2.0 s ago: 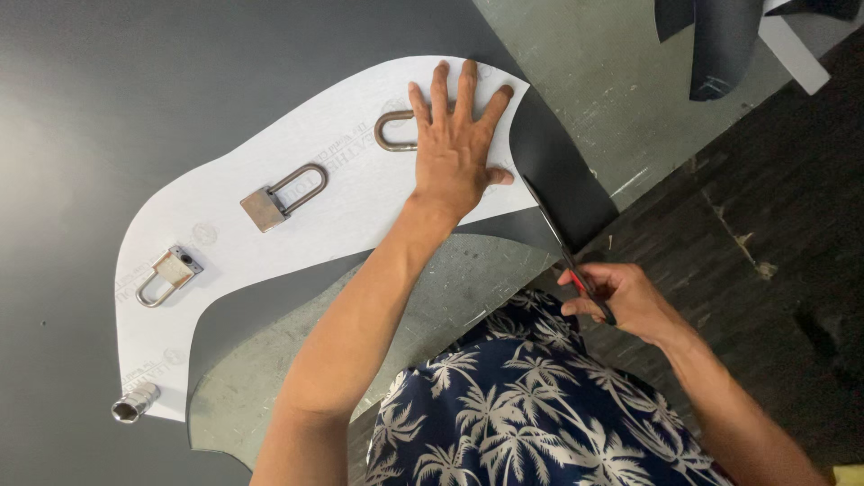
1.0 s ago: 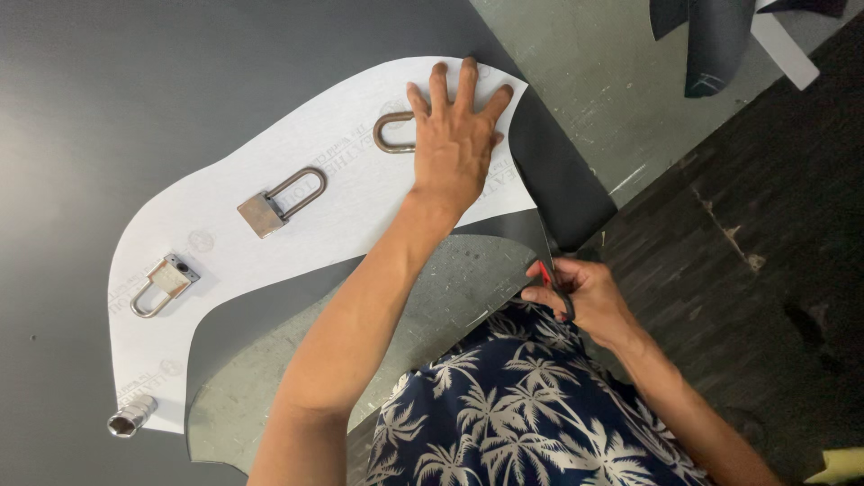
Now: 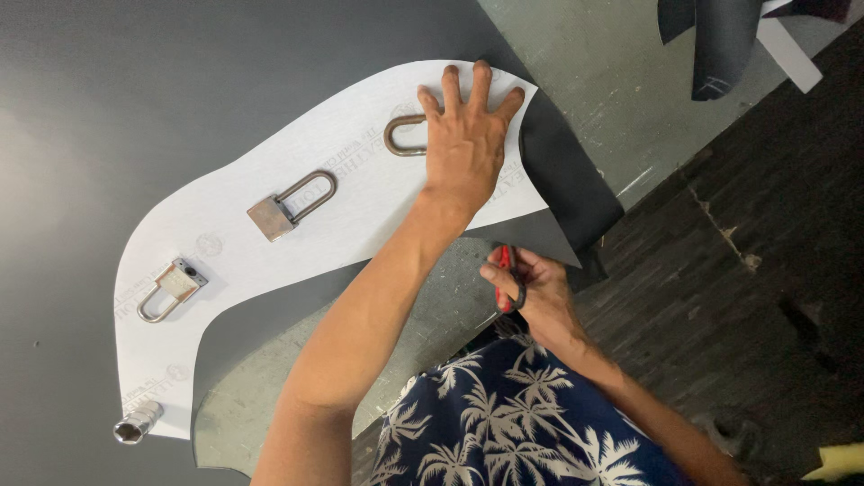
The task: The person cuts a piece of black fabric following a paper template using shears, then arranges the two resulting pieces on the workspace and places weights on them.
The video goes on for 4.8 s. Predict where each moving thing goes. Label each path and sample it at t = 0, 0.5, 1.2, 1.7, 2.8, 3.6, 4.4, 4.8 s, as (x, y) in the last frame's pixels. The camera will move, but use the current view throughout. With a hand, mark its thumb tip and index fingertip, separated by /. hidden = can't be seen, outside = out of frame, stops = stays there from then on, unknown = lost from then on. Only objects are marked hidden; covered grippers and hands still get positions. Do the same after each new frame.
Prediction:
black shears with red handle trim: (509, 273) (482, 265) (463, 259) (463, 254) (641, 290) (638, 194) (625, 182) (630, 183)
short wide black fabric offcut: (571, 178) (571, 178) (571, 178) (571, 178) (644, 230) hidden hidden hidden
left hand: (489, 141)/(519, 87) (487, 132)/(517, 89) (487, 131)/(514, 94) (490, 130)/(519, 99) (488, 141)/(515, 81) (485, 223)/(466, 197) (507, 217)/(489, 186) (499, 219)/(488, 192)
right hand: (485, 271)/(485, 266) (463, 251)/(467, 258) (452, 234)/(457, 251) (453, 227)/(459, 257) (641, 255)/(638, 277) (689, 222)/(668, 227) (680, 207)/(657, 213) (678, 205)/(657, 206)

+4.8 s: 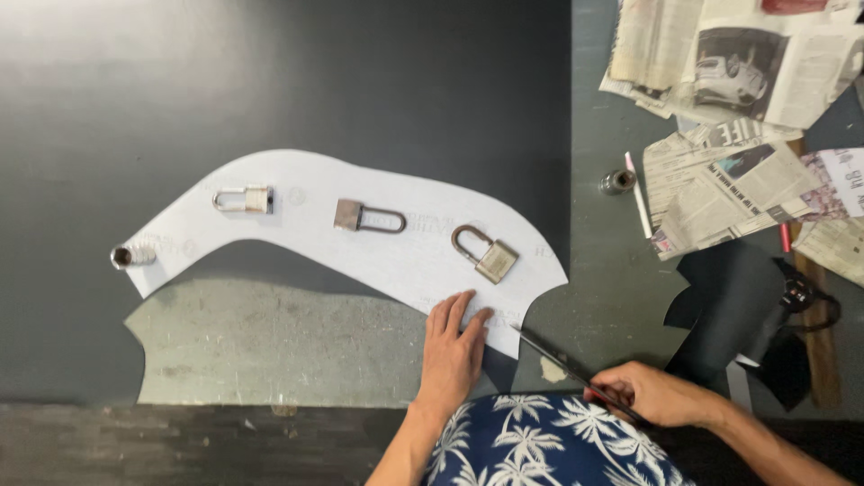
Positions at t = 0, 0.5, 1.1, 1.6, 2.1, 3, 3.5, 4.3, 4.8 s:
black shears with red handle trim: (578, 377) (579, 383) (586, 391) (590, 392) (588, 391) (567, 382) (557, 372) (548, 368) (531, 360)
long curved black fabric offcut: (257, 262) (257, 262) (257, 262) (257, 262) (257, 262) (257, 262) (257, 262) (478, 366) (475, 364)
left hand: (482, 335)/(488, 311) (499, 352)/(499, 324) (494, 378)/(505, 339) (497, 382)/(507, 343) (499, 385)/(505, 338) (499, 384)/(494, 325) (495, 364)/(471, 323) (492, 354)/(498, 361) (492, 357)/(497, 362)
right hand: (601, 416)/(586, 407) (607, 431)/(590, 413) (618, 436)/(601, 414) (621, 440)/(602, 415) (616, 436)/(602, 413) (592, 431)/(582, 415) (582, 420)/(576, 405) (569, 426)/(565, 403) (552, 414)/(549, 391)

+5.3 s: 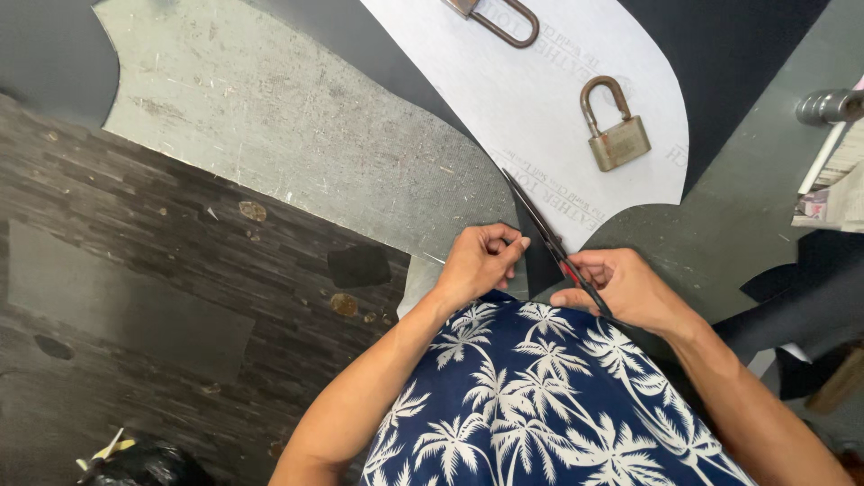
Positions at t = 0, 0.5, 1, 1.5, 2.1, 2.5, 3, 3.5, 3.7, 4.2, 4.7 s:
black shears with red handle trim: (555, 244) (549, 223) (530, 200) (513, 180) (493, 158) (517, 161) (557, 189) (554, 176) (537, 158) (526, 143) (509, 113)
long curved black fabric offcut: (536, 250) (532, 243) (521, 235) (503, 228) (485, 216) (406, 79) (406, 70) (403, 52) (389, 40) (377, 33) (369, 24)
left hand: (527, 241)/(526, 250) (527, 242)/(528, 251) (527, 246)/(526, 257) (533, 254)/(526, 269) (538, 268)/(533, 276) (544, 277)/(543, 273) (464, 136)/(474, 148) (474, 136)/(482, 154) stops
right hand: (557, 302)/(553, 277) (552, 281)/(556, 258) (531, 256)/(538, 239) (517, 237)/(523, 221) (496, 219)/(506, 201) (519, 223)/(525, 205) (554, 248)/(559, 228) (548, 228)/(558, 210) (534, 214)/(541, 194) (523, 196)/(531, 177) (508, 169)/(516, 155)

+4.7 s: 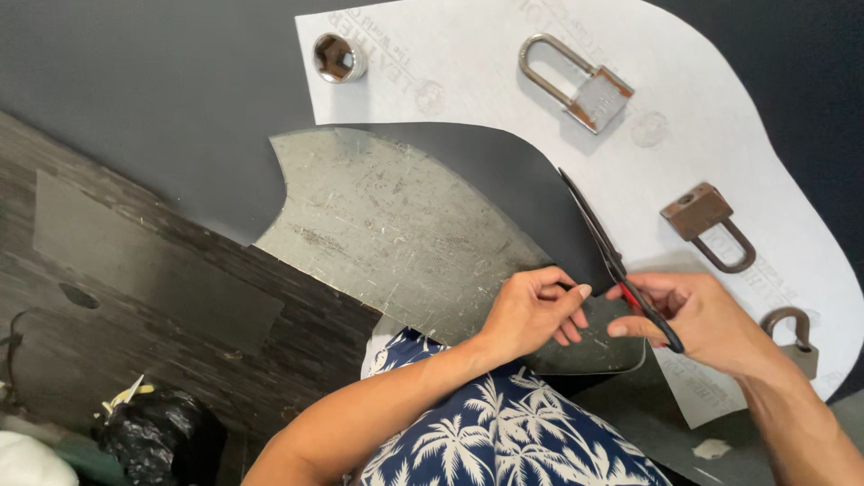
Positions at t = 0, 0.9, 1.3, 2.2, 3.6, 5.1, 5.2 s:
black shears with red handle trim: (617, 262) (632, 216) (646, 192) (630, 150) (547, 127) (456, 124) (445, 123)
long curved black fabric offcut: (533, 203) (536, 193) (537, 190) (543, 192) (553, 199) (563, 224) (562, 224)
left hand: (585, 290)/(586, 301) (592, 281)/(593, 293) (599, 279)/(600, 294) (606, 284)/(606, 299) (611, 289)/(608, 309) (617, 303)/(606, 324) (618, 304)/(610, 325)
right hand: (611, 330)/(611, 300) (644, 290)/(659, 264) (674, 269)/(681, 236) (693, 209)/(677, 174) (600, 188)/(600, 149) (502, 184)/(523, 154) (482, 191)/(508, 155)

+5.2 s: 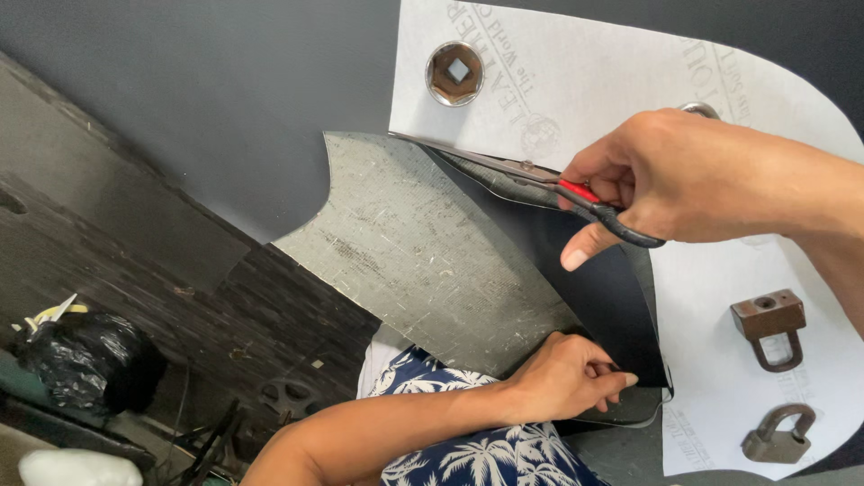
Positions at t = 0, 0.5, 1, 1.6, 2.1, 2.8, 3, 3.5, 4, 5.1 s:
black shears with red handle trim: (533, 174) (532, 173) (557, 286) (452, 265) (427, 253) (424, 240) (423, 235) (429, 209) (426, 185) (626, 397)
long curved black fabric offcut: (594, 283) (601, 287) (567, 244) (612, 275) (612, 275) (612, 275) (612, 275) (612, 275) (612, 275) (499, 264)
left hand: (632, 381)/(614, 395) (632, 385)/(616, 394) (565, 393)/(564, 377) (377, 135)/(423, 91) (382, 124)/(423, 85) (378, 133)/(422, 91) (374, 135)/(423, 88) (386, 138)/(371, 11) (387, 136)/(375, 9) (443, 288)/(464, 249)
right hand: (562, 269)/(589, 228) (568, 257)/(585, 224) (564, 369)/(572, 330) (419, 328)/(428, 300) (383, 305)/(405, 280) (376, 295)/(401, 273) (375, 289)/(397, 268) (380, 265)/(406, 244) (378, 239)/(401, 221) (568, 425)/(585, 403)

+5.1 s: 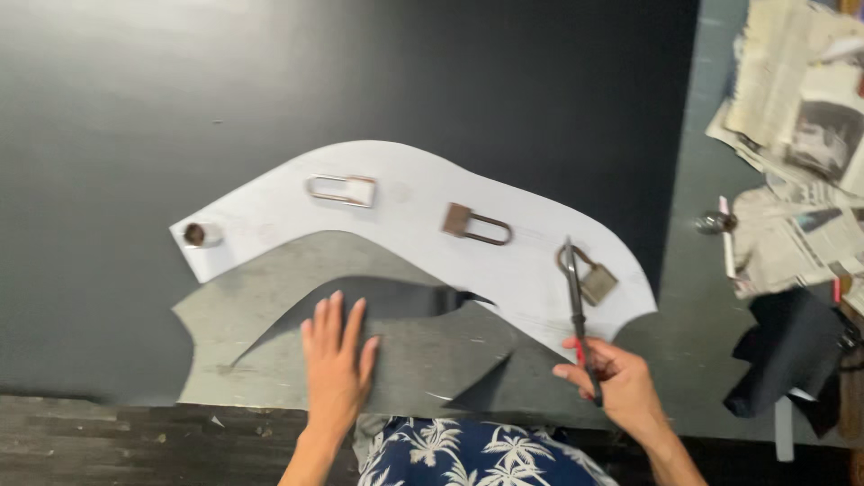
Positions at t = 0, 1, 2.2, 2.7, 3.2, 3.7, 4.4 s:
black shears with red handle trim: (579, 320) (690, 408) (678, 375) (677, 371) (677, 356) (678, 346) (690, 332)
left hand: (374, 340)/(357, 304) (654, 313)/(653, 270) unknown
right hand: (563, 376)/(565, 351) (709, 447)/(690, 435) (679, 420)/(673, 413) (679, 417)/(674, 403) (680, 407)/(676, 390) (683, 396)/(679, 379) (695, 377)/(689, 361)

